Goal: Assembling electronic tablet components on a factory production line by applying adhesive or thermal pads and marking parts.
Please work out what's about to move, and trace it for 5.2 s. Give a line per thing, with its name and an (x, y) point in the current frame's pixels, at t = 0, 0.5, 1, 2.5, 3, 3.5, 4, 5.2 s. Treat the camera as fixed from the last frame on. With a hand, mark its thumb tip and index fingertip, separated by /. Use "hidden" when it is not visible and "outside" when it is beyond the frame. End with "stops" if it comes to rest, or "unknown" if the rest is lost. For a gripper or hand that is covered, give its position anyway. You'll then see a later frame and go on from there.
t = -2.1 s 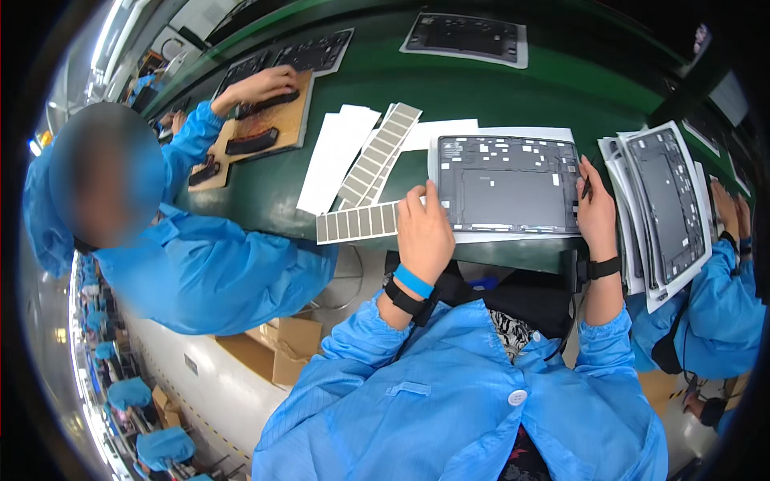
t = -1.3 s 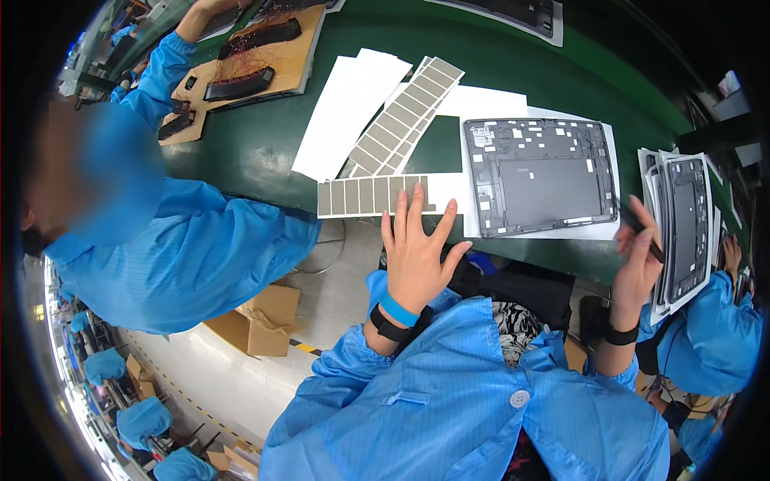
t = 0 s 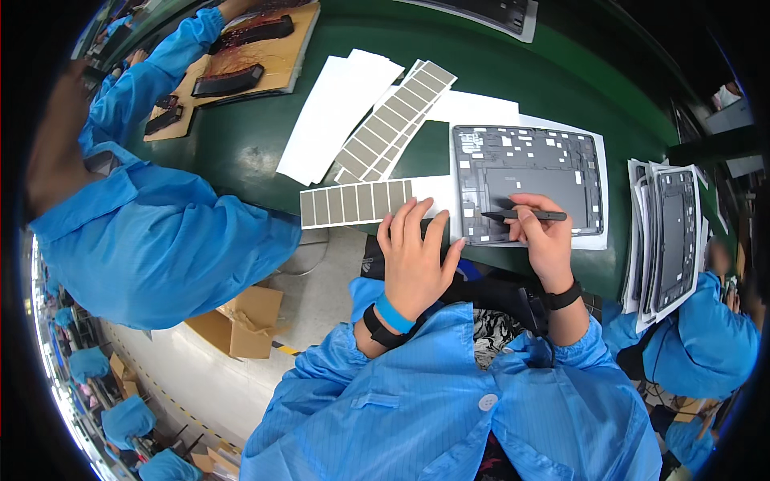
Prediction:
black tweezers: (527, 215) (515, 217) (536, 199) (509, 162) (510, 161) (482, 180) (476, 180) (620, 207)
left hand: (458, 244)/(444, 212) (462, 245)/(455, 212) (482, 256)/(461, 213) (473, 213)/(464, 176) (480, 201)/(464, 162) (447, 251)/(429, 204) (453, 247)/(434, 206) (586, 249)/(590, 212)
right hand: (519, 208)/(509, 198) (507, 213)/(500, 210) (530, 189)/(517, 193) (503, 157)/(494, 157) (502, 155)/(494, 156) (476, 170)/(472, 178) (472, 171)/(463, 163) (614, 205)/(609, 202)

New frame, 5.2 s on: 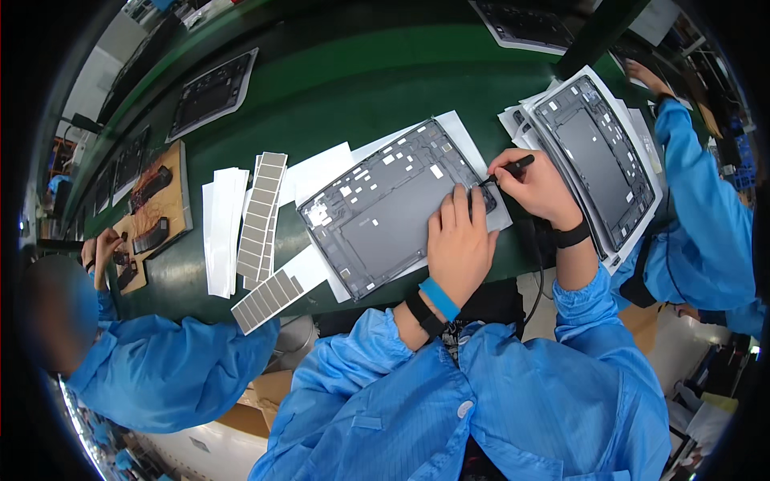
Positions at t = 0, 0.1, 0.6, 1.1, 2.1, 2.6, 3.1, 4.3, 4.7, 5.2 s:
black tweezers: (509, 170) (506, 169) (506, 216) (506, 220) (504, 219) (521, 215) (500, 210) (328, 247) (329, 245) (365, 177)
gray tablet shell on white sheet: (395, 209) (394, 209) (391, 205) (383, 190) (296, 55) stops
gray tablet shell on white sheet: (523, 24) (523, 24) (523, 24) (523, 24) (506, 18) (410, 14) (394, 212) (394, 194) stops
left hand: (494, 232)/(476, 196) (496, 227)/(473, 187) (344, 256)/(318, 252) (305, 215)/(300, 215) (443, 24)/(426, 29) (285, 26)/(284, 41) (318, 234)/(317, 229) (352, 296)/(327, 269) (353, 296)/(328, 271) (344, 231)/(326, 219)
right hand: (499, 173)/(494, 173) (496, 172)/(492, 172) (498, 235)/(493, 217) (495, 236)/(496, 224) (496, 240)/(496, 222) (506, 236)/(508, 217) (482, 233)/(484, 207) (312, 249)/(319, 252) (314, 243)/(313, 240) (353, 172)/(351, 173)

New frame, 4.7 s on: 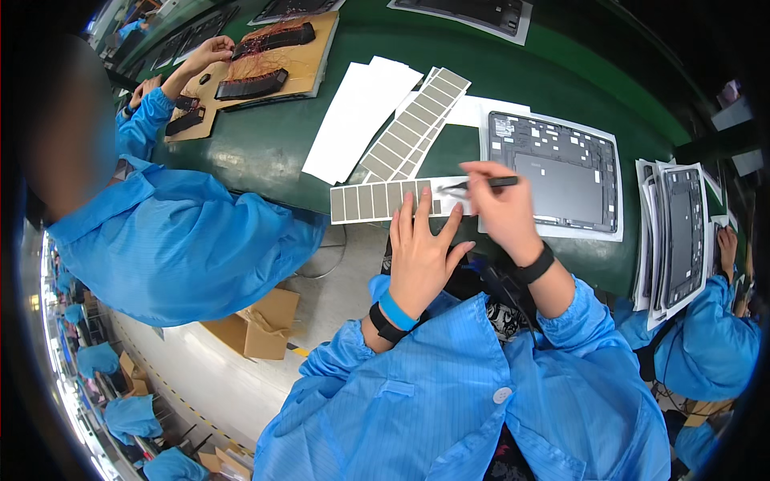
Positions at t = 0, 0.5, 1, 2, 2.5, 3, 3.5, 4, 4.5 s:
black tweezers: (484, 184) (534, 145) (534, 145) (478, 197) (538, 185) (538, 191) (534, 195) (489, 208) (582, 206)
left hand: (469, 244)/(460, 208) (493, 180)/(484, 160) (489, 177)/(484, 152) (468, 259)/(454, 213) (478, 229)/(463, 200) (495, 226)/(485, 194) (510, 232)/(491, 195) (470, 266)/(450, 214) (479, 257)/(456, 210)
right hand: (473, 175)/(466, 172) (526, 135)/(520, 135) (526, 136)/(520, 137) (466, 194)/(465, 200) (532, 177)/(523, 169) (529, 183)/(519, 180) (523, 188)/(515, 185) (475, 204)/(472, 209) (570, 191)/(562, 179)

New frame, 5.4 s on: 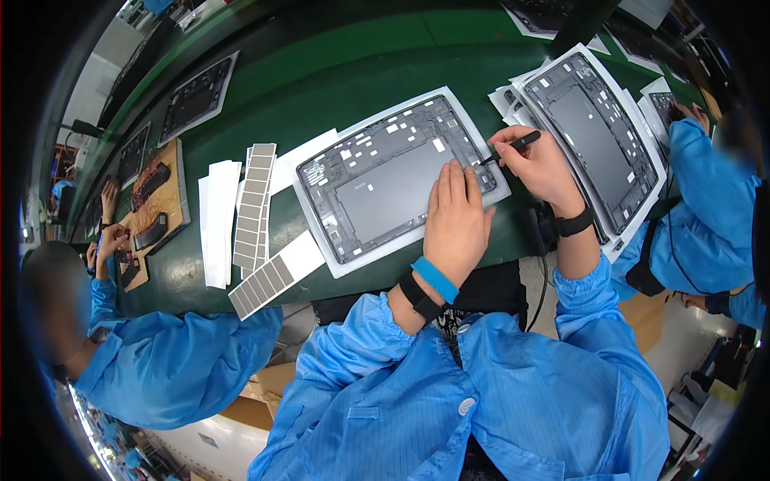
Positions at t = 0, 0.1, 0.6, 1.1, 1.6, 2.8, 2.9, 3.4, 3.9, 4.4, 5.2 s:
black tweezers: (513, 147) (513, 147) (511, 153) (513, 161) (495, 187) (485, 188) (488, 188) (487, 184) (486, 181) (523, 196) (522, 198)
gray tablet shell on white sheet: (395, 180) (395, 180) (398, 177) (400, 178) (399, 173) (359, 3) stops
gray tablet shell on white sheet: (544, 16) (544, 16) (544, 16) (544, 16) (544, 16) (495, 18) (498, 18) (486, 15) (481, 13) (473, 9) (481, 16)
left hand: (488, 208)/(469, 170) (487, 209)/(469, 172) (488, 210)/(471, 171) (492, 206)/(473, 165) (323, 215)/(313, 226) (465, 22)/(449, 24) (463, 21)/(448, 22) (443, 18)/(422, 11) (439, 16)/(427, 18) (429, 16)/(429, 26) (443, 19)/(445, 20)
right hand: (499, 147)/(493, 144) (498, 148)/(493, 145) (500, 152)/(495, 150) (501, 156)/(500, 155) (487, 206)/(486, 180) (482, 212)/(482, 185) (481, 212)/(481, 184) unknown

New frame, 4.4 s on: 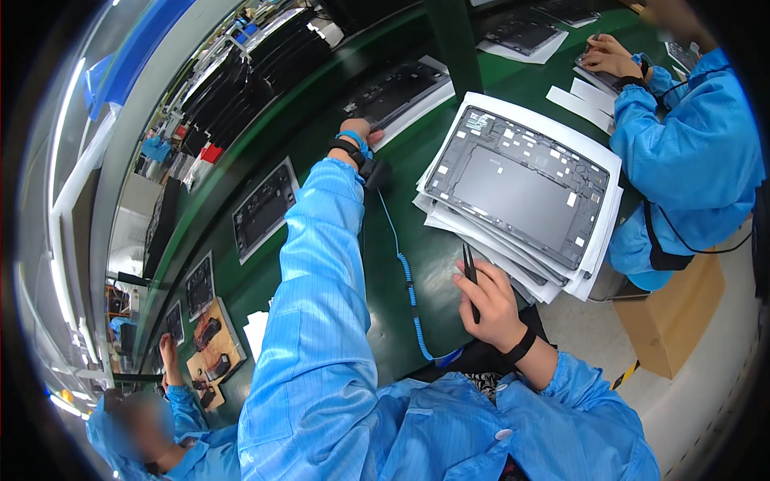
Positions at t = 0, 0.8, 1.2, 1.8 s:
black tweezers: (470, 277) (477, 275) (453, 274) (457, 276)
gray tablet shell on white sheet: (397, 96) (414, 98) (340, 190) (336, 366)
left hand: (366, 125)/(371, 133) (378, 121)/(381, 119) (269, 183)/(276, 185) (327, 351)/(323, 337)
right hand: (468, 296)/(458, 278) (477, 292)/(468, 273) (449, 288)/(437, 273) (460, 299)/(438, 263)

